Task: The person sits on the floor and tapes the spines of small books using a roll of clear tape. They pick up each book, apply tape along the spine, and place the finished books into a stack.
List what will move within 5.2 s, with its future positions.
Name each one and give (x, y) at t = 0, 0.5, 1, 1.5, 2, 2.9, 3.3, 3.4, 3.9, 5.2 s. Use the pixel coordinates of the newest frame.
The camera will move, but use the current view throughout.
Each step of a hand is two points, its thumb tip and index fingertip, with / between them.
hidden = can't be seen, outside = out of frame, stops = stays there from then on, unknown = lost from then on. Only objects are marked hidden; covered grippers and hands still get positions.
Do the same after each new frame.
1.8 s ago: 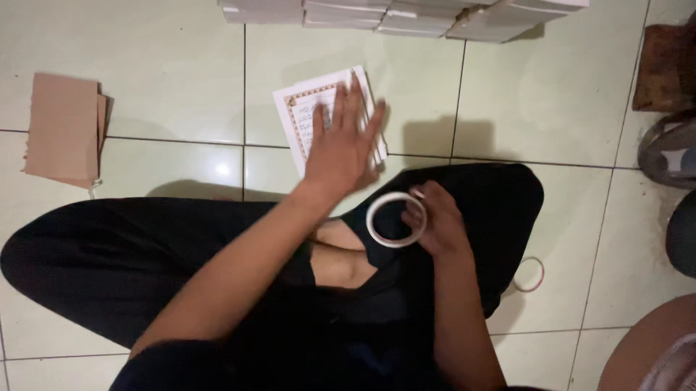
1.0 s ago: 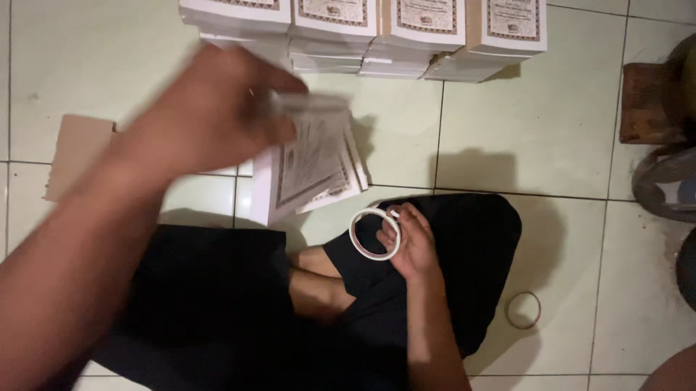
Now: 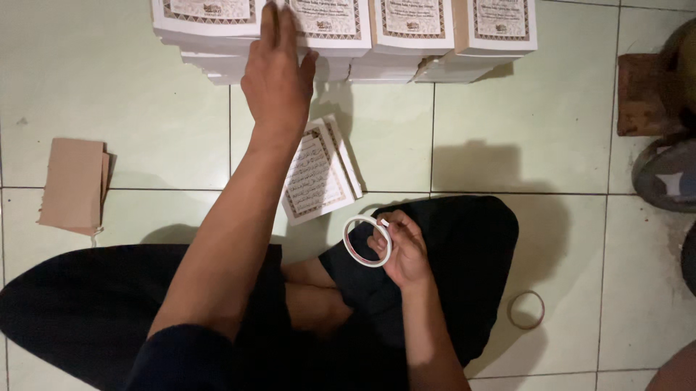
white tape roll: (368, 241) (367, 241) (342, 250) (329, 252) (351, 232) (351, 231) (347, 230) (345, 229) stops
left hand: (310, 60)/(287, 15) (349, 135)/(338, 105) (334, 259)/(340, 238) (317, 224)/(322, 220) (324, 140)/(330, 137) (320, 127)/(325, 125) (322, 125)/(321, 118) (321, 124)/(324, 125) (322, 122)/(323, 123) (315, 126)/(324, 124)
right hand: (392, 232)/(390, 232) (387, 234)/(385, 233) (347, 251)/(350, 249) (337, 237)/(340, 222) (358, 212)/(359, 200) (362, 210)/(360, 211) (359, 209)/(358, 213) stops

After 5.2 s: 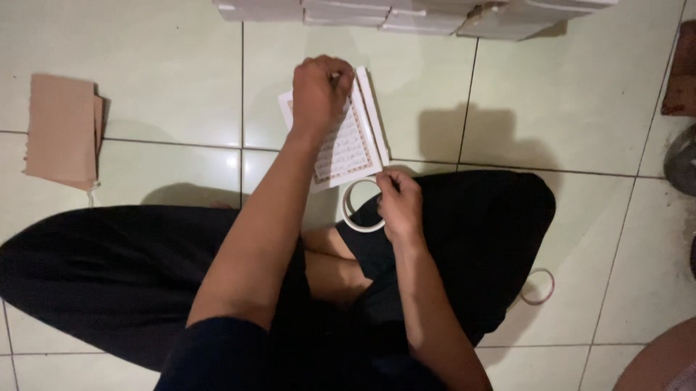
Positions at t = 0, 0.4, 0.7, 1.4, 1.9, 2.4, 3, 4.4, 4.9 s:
white tape roll: (365, 205) (364, 204) (366, 203) (368, 203) (385, 222) (413, 233) (402, 226) (399, 226) (360, 218)
small white book with ornate border: (337, 139) (337, 139) (337, 139) (337, 139) (327, 134) (319, 151) outside outside outside
left hand: (347, 83)/(357, 81) (350, 82)/(353, 89) (363, 118)/(348, 81) (379, 169)/(348, 84) (384, 185)/(377, 126) (343, 211)/(367, 174) outside outside (357, 219)/(357, 201)
right hand: (381, 179)/(379, 186) (380, 177)/(379, 179) (383, 177)/(385, 178) (383, 181)/(385, 179) (407, 200)/(405, 199) (444, 225)/(437, 218) (424, 212)/(420, 209) (423, 211)/(420, 208) (359, 212)/(357, 202)

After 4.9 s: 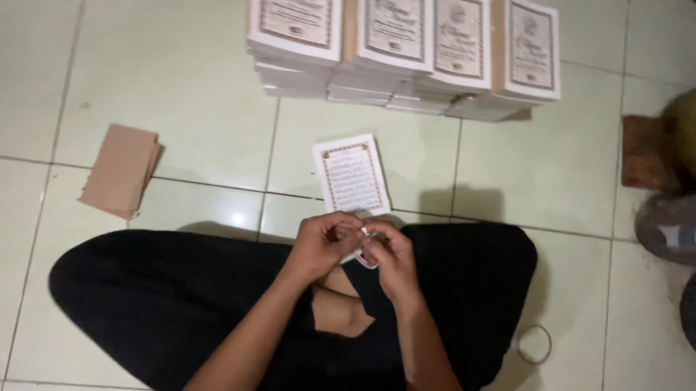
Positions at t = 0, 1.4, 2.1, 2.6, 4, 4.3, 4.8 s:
white tape roll: (368, 248) (401, 243) (433, 245) (422, 242) (363, 231) stops
small white book with ornate border: (351, 178) (351, 178) (337, 175) (313, 174) (326, 186) stops
left hand: (366, 247)/(366, 231) (391, 236)/(398, 224) (386, 207)/(387, 201) (363, 209)/(367, 201) (322, 148)/(331, 148) (324, 141)/(332, 139) (326, 140)/(333, 138)
right hand: (366, 244)/(365, 236) (397, 231)/(397, 235) (467, 231)/(457, 237) (446, 223)/(442, 229) (364, 210)/(364, 213) (368, 212)/(368, 215) (369, 214)/(369, 217)

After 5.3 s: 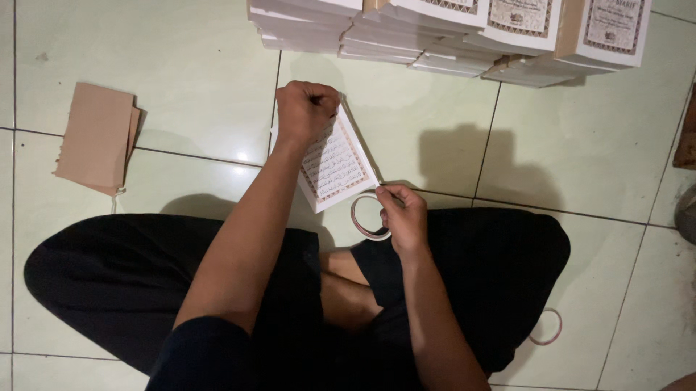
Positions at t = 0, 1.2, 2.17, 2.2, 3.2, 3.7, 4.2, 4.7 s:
white tape roll: (372, 216) (374, 216) (382, 212) (382, 212) (408, 244) (406, 239) (404, 238) (401, 235)
small white book with ornate border: (331, 160) (331, 160) (331, 160) (331, 160) (313, 160) (293, 162) (265, 133) outside
left hand: (331, 105)/(343, 103) (339, 103)/(343, 104) (334, 105)/(341, 106) (336, 104)/(341, 105) (355, 204)/(359, 194) (328, 205)/(343, 170) (261, 141)/(266, 76) outside
right hand: (380, 194)/(380, 196) (382, 192)/(381, 195) (399, 193)/(396, 194) (398, 193)/(396, 193) (434, 232)/(432, 229) (430, 230)/(429, 226) (427, 230)/(430, 227) (424, 230)/(425, 226)

